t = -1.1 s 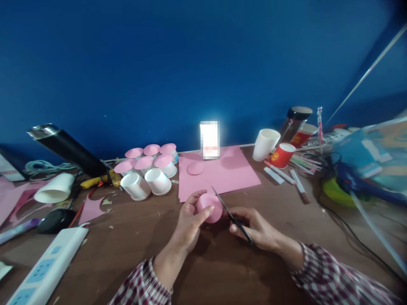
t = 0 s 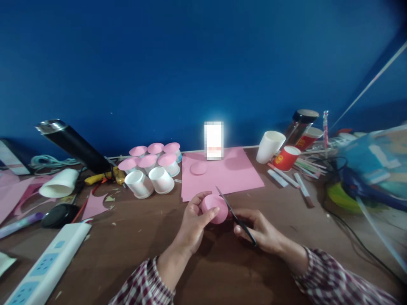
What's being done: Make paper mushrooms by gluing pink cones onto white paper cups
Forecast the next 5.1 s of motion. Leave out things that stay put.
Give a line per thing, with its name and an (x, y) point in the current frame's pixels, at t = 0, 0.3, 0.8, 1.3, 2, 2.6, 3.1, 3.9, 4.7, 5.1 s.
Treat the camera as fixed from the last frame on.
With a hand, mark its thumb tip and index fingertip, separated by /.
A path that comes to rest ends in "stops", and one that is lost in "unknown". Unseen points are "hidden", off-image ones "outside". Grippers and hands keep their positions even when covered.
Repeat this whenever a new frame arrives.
pink paper circle: (215, 209) (215, 209) (215, 209) (215, 209) (213, 210) (212, 210) (214, 211) (215, 211) (234, 250) (218, 221)
black-handled scissors: (237, 219) (236, 220) (236, 220) (236, 220) (236, 219) (237, 219) (236, 220) (236, 219) (246, 208) (245, 225)
left hand: (218, 207)/(209, 193) (218, 207)/(210, 193) (218, 208)/(210, 193) (218, 208)/(211, 194) (217, 207)/(211, 193) (216, 207)/(209, 192) (218, 209)/(211, 194) (218, 210)/(212, 194) (241, 266)/(243, 231) (220, 218)/(218, 207)
right hand: (234, 229)/(225, 222) (233, 231)/(227, 227) (233, 231)/(223, 221) (234, 229)/(222, 219) (232, 228)/(223, 222) (234, 228)/(224, 218) (234, 229)/(223, 222) (233, 230)/(223, 222) (245, 215)/(252, 214) (261, 236)/(252, 225)

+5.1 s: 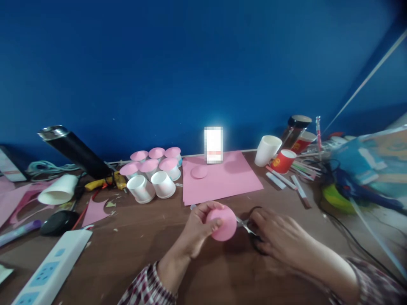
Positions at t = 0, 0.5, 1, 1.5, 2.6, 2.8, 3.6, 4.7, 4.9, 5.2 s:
pink paper circle: (222, 223) (220, 203) (219, 211) (217, 208) (204, 171) (199, 170) hidden (199, 171) stops
black-handled scissors: (247, 227) (241, 242) (236, 245) (241, 244) stops
white paper cup with pink mark: (163, 185) (163, 185) (163, 185) (163, 185) (163, 185) (163, 185) (163, 185) (155, 200) (153, 201) (157, 195)
left hand: (223, 220)/(221, 209) (212, 202)/(215, 191) (217, 208)/(217, 195) (214, 206)/(210, 192) (214, 202)/(216, 197) (214, 203)/(217, 198) (222, 213)/(221, 206) (230, 227)/(225, 199) stops
right hand: (263, 237)/(254, 226) (249, 237)/(239, 232) (243, 232)/(240, 231) (237, 219)/(234, 212) (202, 178)/(202, 166) (196, 176)/(197, 163) (177, 184)/(173, 167) (157, 218)/(151, 191) (155, 218)/(151, 192) (158, 211)/(161, 187)

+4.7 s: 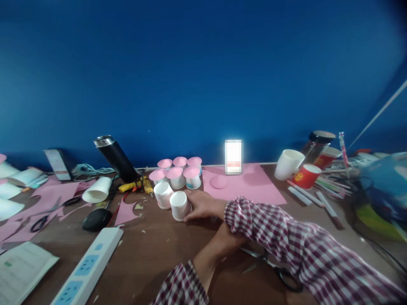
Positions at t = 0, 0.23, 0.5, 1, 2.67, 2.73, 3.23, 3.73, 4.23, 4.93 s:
white paper cup with pink mark: (181, 205) (180, 206) (182, 201) (184, 195) (299, 202) (298, 203) (293, 210) (274, 214) (277, 216) (263, 224)
white paper cup: (164, 195) (164, 195) (164, 195) (164, 195) (194, 192) (194, 192) (198, 193) stops
left hand: (258, 238)/(249, 210) (258, 237)/(250, 210) (259, 236)/(248, 207) (256, 237)/(249, 213) (200, 198)/(185, 184) (200, 198)/(180, 183) (274, 220)/(268, 216) (268, 224)/(266, 222) (268, 232)/(256, 211) (271, 242)/(258, 210)
right hand: (183, 223)/(177, 197) (182, 222)/(178, 197) (183, 216)/(185, 194) (183, 209)/(184, 187) (292, 210)/(296, 191) (293, 211)/(297, 190) (291, 222)/(279, 206) (290, 233)/(269, 210) (277, 228)/(276, 206) (273, 244)/(268, 206)

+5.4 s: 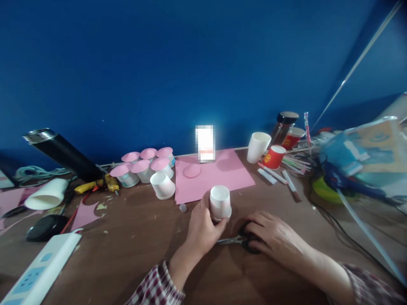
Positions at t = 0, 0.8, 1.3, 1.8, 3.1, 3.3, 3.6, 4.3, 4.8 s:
black-handled scissors: (242, 240) (279, 207) stops
white paper cup with pink mark: (220, 203) (219, 209) (219, 210) (222, 202) (207, 191) (202, 191) (207, 195) (220, 196) (233, 176)
white paper cup: hidden hidden hidden hidden (228, 210) (219, 218) (210, 227) stops
left hand: (224, 217)/(214, 192) (219, 224)/(209, 193) (225, 226)/(207, 192) (224, 225)/(204, 192) (214, 208)/(192, 189) (211, 209)/(186, 190) (214, 213)/(188, 190) (221, 218)/(204, 190) (222, 223)/(206, 191)
right hand: (252, 242)/(245, 234) (252, 205)/(239, 196) (260, 239)/(249, 227) (223, 205)/(223, 179) (232, 228)/(224, 187) (223, 232)/(213, 198) (226, 247)/(215, 193) (226, 212)/(220, 190) (235, 183)/(232, 170)

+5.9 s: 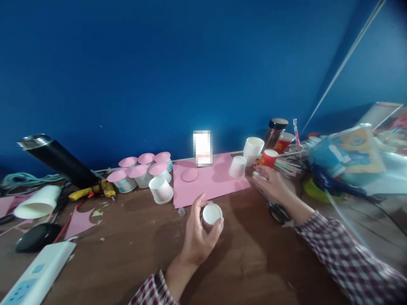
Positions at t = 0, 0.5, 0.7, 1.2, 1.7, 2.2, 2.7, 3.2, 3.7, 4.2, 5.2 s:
white and blue glue stick: (260, 177) (261, 176) (251, 179) (238, 197) (243, 226) (241, 241) (240, 264) (228, 265) (230, 268) (232, 268) (212, 216)
left hand: (219, 219)/(204, 195) (222, 220)/(204, 195) (222, 219)/(204, 194) (218, 222)/(200, 199) (224, 235)/(222, 217) (234, 251)/(228, 233) (244, 283)/(226, 261) (240, 273)/(222, 270) (235, 267)/(223, 276) (234, 266)/(225, 279) (211, 214)/(210, 209)
right hand: (253, 175)/(255, 167) (260, 178)/(260, 173) (253, 179)/(247, 177) (241, 198)/(236, 197) (252, 226)/(235, 224) (244, 234)/(232, 244) (240, 257)/(249, 278) (234, 260)/(246, 276) (237, 267)/(240, 283) (240, 266)/(245, 281) (235, 213)/(218, 216)

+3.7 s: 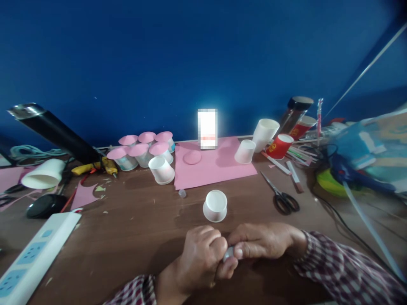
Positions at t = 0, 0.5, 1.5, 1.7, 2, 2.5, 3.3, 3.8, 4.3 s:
white and blue glue stick: (228, 252) (231, 254) (213, 200) (209, 196) (219, 202) (226, 212) (231, 217) (228, 211) (230, 213)
left hand: (234, 253)/(221, 259) (233, 253)/(222, 263) (212, 199)/(212, 194) (208, 194)/(210, 191) (219, 197)/(220, 198) (233, 210)/(229, 220) (235, 220)/(227, 213) (230, 216)/(227, 210) (234, 218)/(233, 209)
right hand: (236, 254)/(238, 268) (240, 255)/(243, 267) (238, 199)/(220, 201) (236, 196)/(221, 193) (238, 204)/(226, 220) (247, 191)/(246, 213) (232, 204)/(239, 220) (231, 214)/(228, 205) (232, 213)/(229, 208)

